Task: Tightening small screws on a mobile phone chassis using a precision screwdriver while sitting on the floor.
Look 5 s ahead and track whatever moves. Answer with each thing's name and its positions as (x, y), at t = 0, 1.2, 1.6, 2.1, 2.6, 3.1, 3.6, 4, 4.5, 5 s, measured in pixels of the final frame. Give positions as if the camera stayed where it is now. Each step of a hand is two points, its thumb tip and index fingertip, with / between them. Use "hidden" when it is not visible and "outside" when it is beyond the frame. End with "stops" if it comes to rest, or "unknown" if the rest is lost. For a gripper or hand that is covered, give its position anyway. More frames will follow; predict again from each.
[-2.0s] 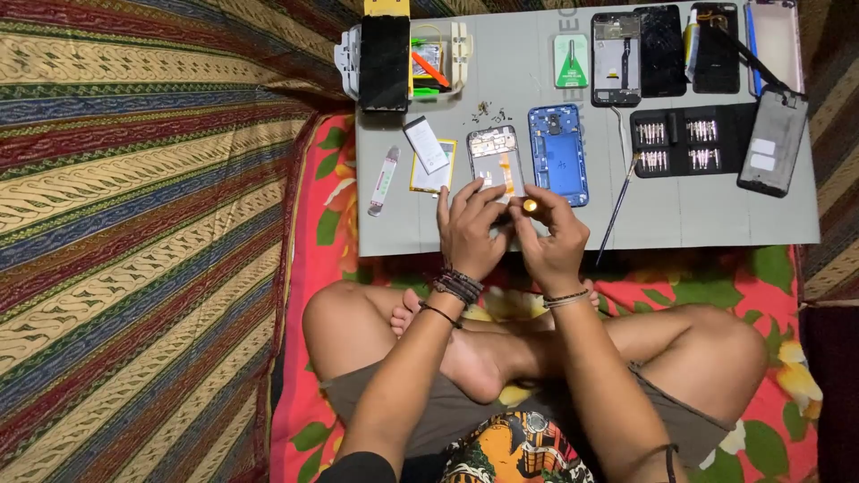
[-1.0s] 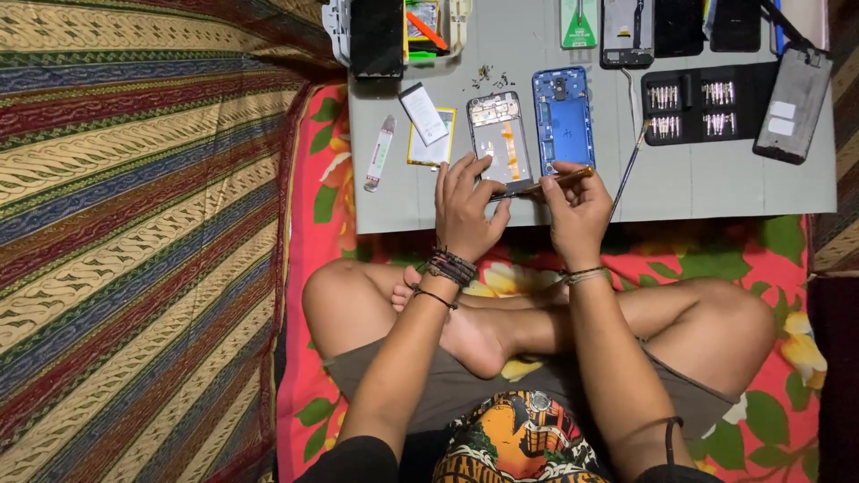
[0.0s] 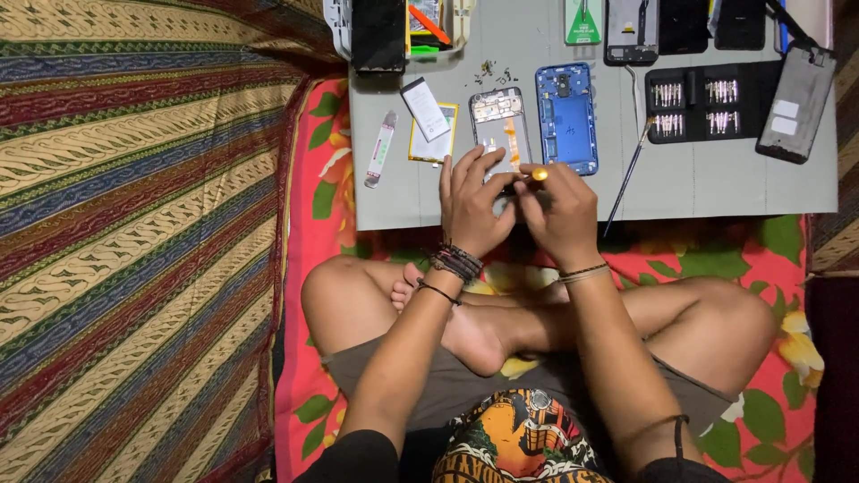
gold precision screwdriver: (533, 180) (548, 174) (551, 179) (552, 181) (550, 179) (518, 176) (527, 179) (525, 179) (535, 174) (549, 177)
right hand: (518, 183)/(519, 169) (548, 179)/(558, 172) (568, 170)/(579, 165) (568, 168)/(580, 165) (547, 171)/(560, 168) (517, 183)/(515, 159) (524, 180)/(519, 173) (524, 179)/(517, 174) (533, 181)/(531, 174) (559, 179)/(563, 170)

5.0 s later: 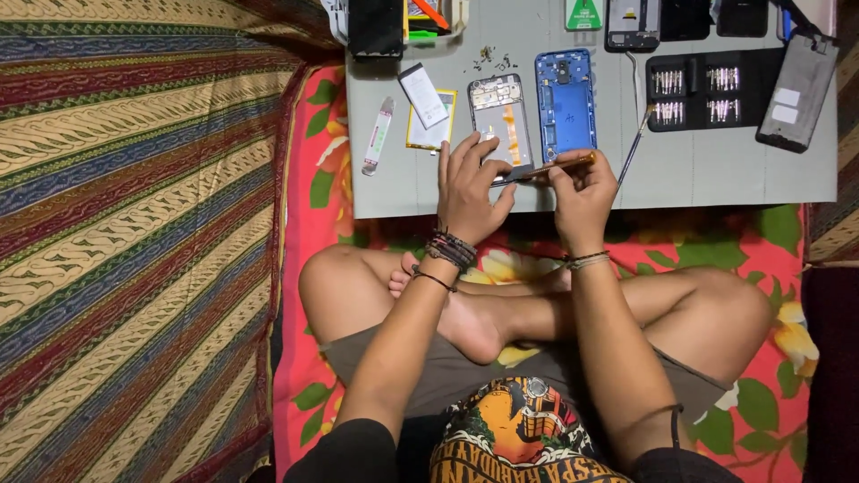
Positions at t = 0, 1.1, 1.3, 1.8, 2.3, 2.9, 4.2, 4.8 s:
gold precision screwdriver: (548, 168) (559, 164) (624, 152) (637, 146) (630, 146) (533, 178) (512, 170) (504, 168)
left hand: (512, 183)/(507, 171) (518, 176)/(511, 175) (529, 167)/(519, 168) (576, 136)/(566, 135) (502, 151)/(501, 145) (494, 183)/(490, 175) (499, 188)/(500, 179) (496, 179)/(494, 181)
right hand: (558, 170)/(562, 161) (564, 165)/(571, 158) (624, 153)/(635, 148) (634, 144)/(649, 140) (625, 143)/(637, 139) (527, 178)/(528, 173) (506, 178)/(511, 177) (502, 178)/(501, 171)

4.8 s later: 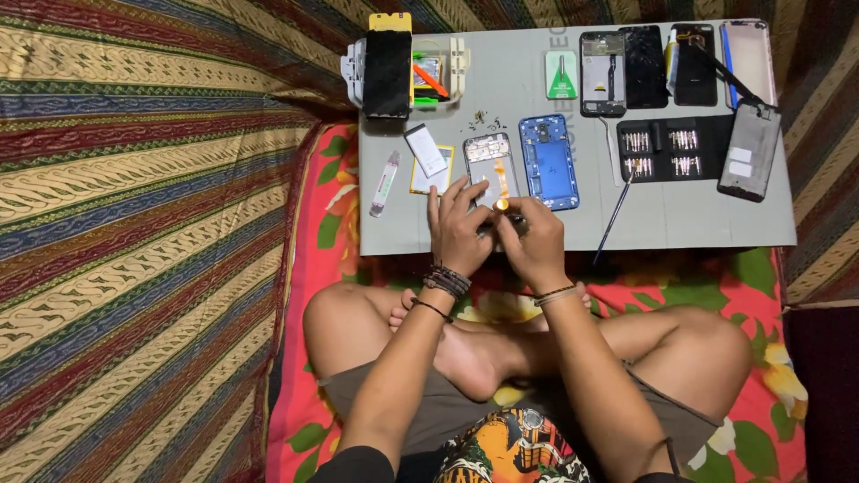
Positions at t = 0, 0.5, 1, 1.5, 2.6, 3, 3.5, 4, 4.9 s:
gold precision screwdriver: (502, 207) (516, 208) (507, 206) (511, 208) (508, 205) (508, 208) (510, 210) (512, 211) (533, 207)
right hand: (500, 215)/(499, 210) (501, 210)/(509, 206) (497, 212)/(497, 203) (499, 210)/(501, 202) (504, 210)/(513, 186) (504, 214)/(498, 204) (498, 217)/(499, 203) (502, 213)/(495, 203) (531, 207)/(528, 200)

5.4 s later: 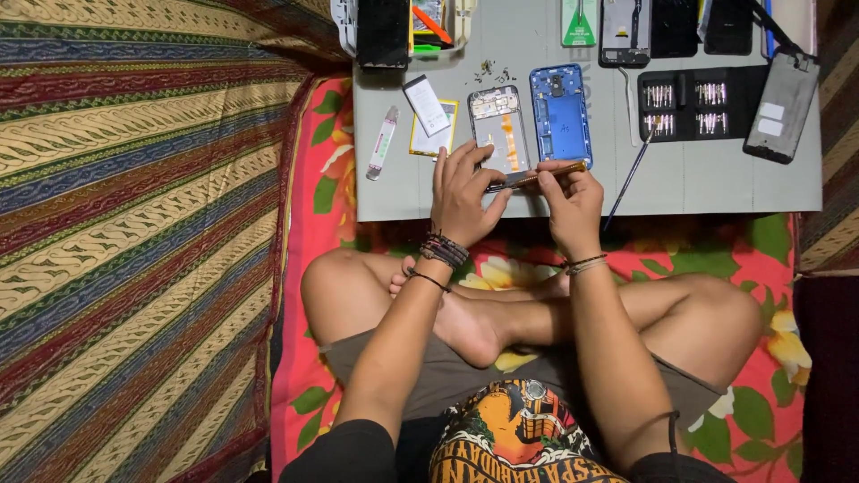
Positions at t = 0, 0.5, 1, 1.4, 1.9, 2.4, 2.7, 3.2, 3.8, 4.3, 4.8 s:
gold precision screwdriver: (542, 176) (639, 169) (656, 171) (602, 163) (529, 179) (516, 182) (509, 183) (508, 179) (502, 181) (503, 191) (498, 182)
left hand: (509, 190)/(500, 181) (545, 169)/(536, 169) (567, 136)/(559, 118) (489, 177)/(485, 167) (487, 195)/(484, 180) (486, 197)/(487, 183) (487, 198)/(486, 183) (485, 197)/(484, 192) stops
right hand: (544, 173)/(542, 166) (637, 163)/(639, 157) (654, 163)/(657, 160) (591, 158)/(598, 153) (510, 177)/(516, 174) (499, 186)/(504, 182) (492, 185)/(500, 185) (492, 189)/(488, 174) (497, 189)/(489, 178) (486, 188)/(485, 185) (482, 187)/(487, 186)

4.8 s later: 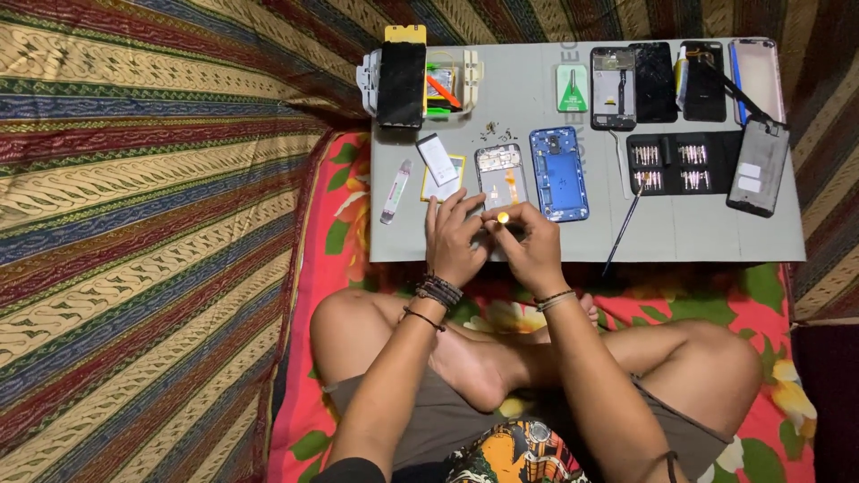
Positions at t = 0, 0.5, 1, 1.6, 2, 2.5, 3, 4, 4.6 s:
gold precision screwdriver: (502, 219) (503, 216) (499, 217) (501, 220) (503, 226) (504, 221) (533, 215) (531, 217) (635, 219)
left hand: (490, 232)/(485, 230) (496, 235)/(492, 224) (494, 233)/(489, 228) (483, 238)/(488, 227) (490, 235)/(488, 228) (492, 236)/(491, 229) (494, 235)/(484, 216) (490, 230)/(488, 226) (558, 193)/(552, 191)
right hand: (487, 223)/(492, 222) (497, 224)/(499, 216) (495, 223)/(492, 216) (492, 223)/(491, 211) (492, 224)/(490, 216) (496, 221)/(489, 218) (526, 220)/(528, 214) (540, 216)/(542, 210) (641, 220)/(651, 217)

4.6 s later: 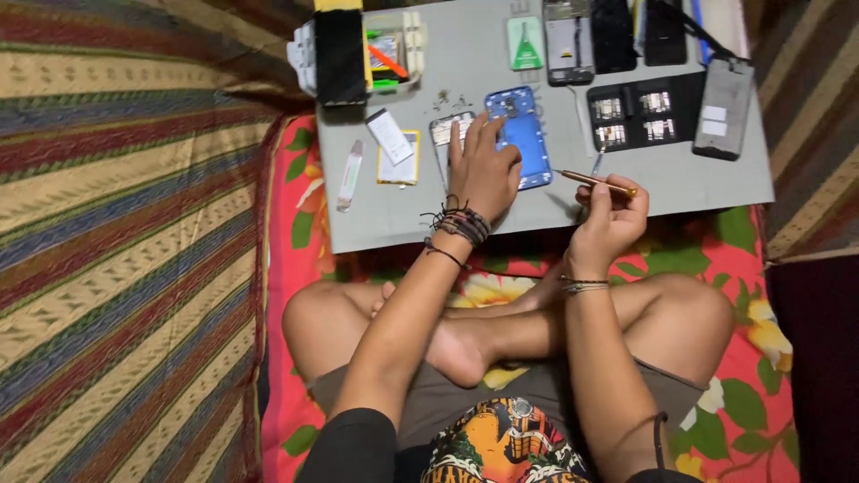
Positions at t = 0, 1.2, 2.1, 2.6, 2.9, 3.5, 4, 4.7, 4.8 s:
gold precision screwdriver: (597, 182) (473, 189) (456, 188) (448, 182) (462, 187) (454, 188) (448, 185) (437, 190) (439, 186)
left hand: (518, 162)/(512, 161) (444, 203)/(437, 193) (447, 207)/(444, 187) (448, 203)/(449, 193) (443, 203)/(444, 197) (449, 198)/(443, 198) (447, 204)/(443, 201) (440, 203)/(436, 194) (444, 203)/(440, 195)
right hand: (603, 183)/(613, 180) (466, 190)/(462, 187) (451, 194)/(451, 193) (443, 193)/(440, 174) (440, 191)/(444, 188) (439, 192)/(440, 184) (439, 187)/(434, 174) (435, 196)/(432, 185) (438, 190)/(431, 182)

